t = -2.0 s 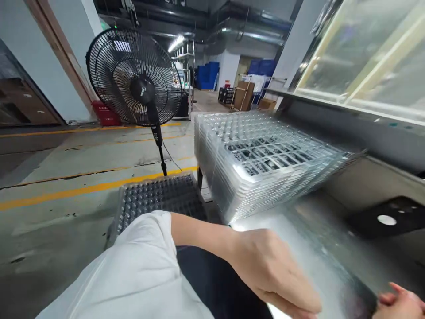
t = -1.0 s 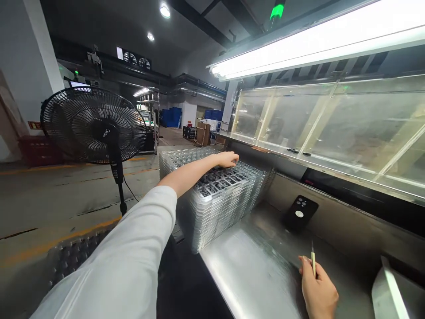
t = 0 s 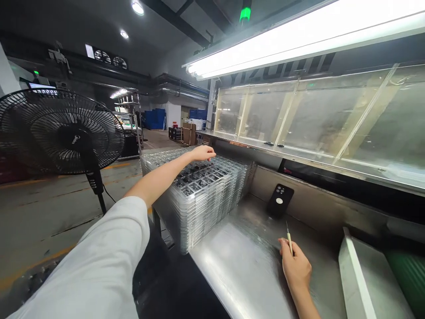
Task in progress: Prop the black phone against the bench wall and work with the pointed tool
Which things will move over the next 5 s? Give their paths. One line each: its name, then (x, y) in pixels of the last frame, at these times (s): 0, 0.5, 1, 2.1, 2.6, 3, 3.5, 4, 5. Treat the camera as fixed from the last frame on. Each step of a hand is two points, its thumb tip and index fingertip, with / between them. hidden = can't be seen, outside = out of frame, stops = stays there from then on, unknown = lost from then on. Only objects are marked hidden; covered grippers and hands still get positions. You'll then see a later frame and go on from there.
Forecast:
black smartphone: (280, 201) (280, 201) (280, 201) (280, 201) (280, 201) (282, 199) (277, 199) (264, 201) (261, 203)
pointed tool with cream handle: (290, 239) (288, 239) (288, 239) (298, 240) (300, 240) (302, 241) (301, 242) stops
left hand: (215, 156)/(214, 159) (216, 157)/(214, 160) (267, 228)/(276, 227) (284, 239)/(272, 244) (273, 229)/(272, 229) (289, 214)/(274, 199) (279, 208)/(275, 202) (265, 206)/(265, 197) (266, 213)/(266, 202)
right hand: (283, 241)/(279, 244) (282, 241)/(278, 244) (284, 239)/(279, 246) (287, 237)/(286, 249) (289, 237)/(284, 243) stops

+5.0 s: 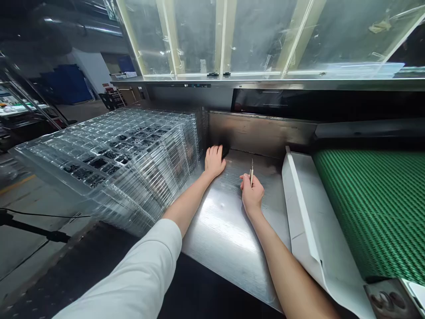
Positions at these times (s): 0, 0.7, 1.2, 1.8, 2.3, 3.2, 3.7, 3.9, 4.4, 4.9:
black smartphone: (219, 151) (223, 151) (226, 141) (224, 144) (223, 143) (220, 142) stops
left hand: (225, 159)/(224, 148) (221, 159)/(222, 145) (222, 146)/(233, 139) (223, 146)/(231, 139) (236, 158)/(238, 147) (233, 168)/(223, 178) (239, 175)/(230, 185) stops

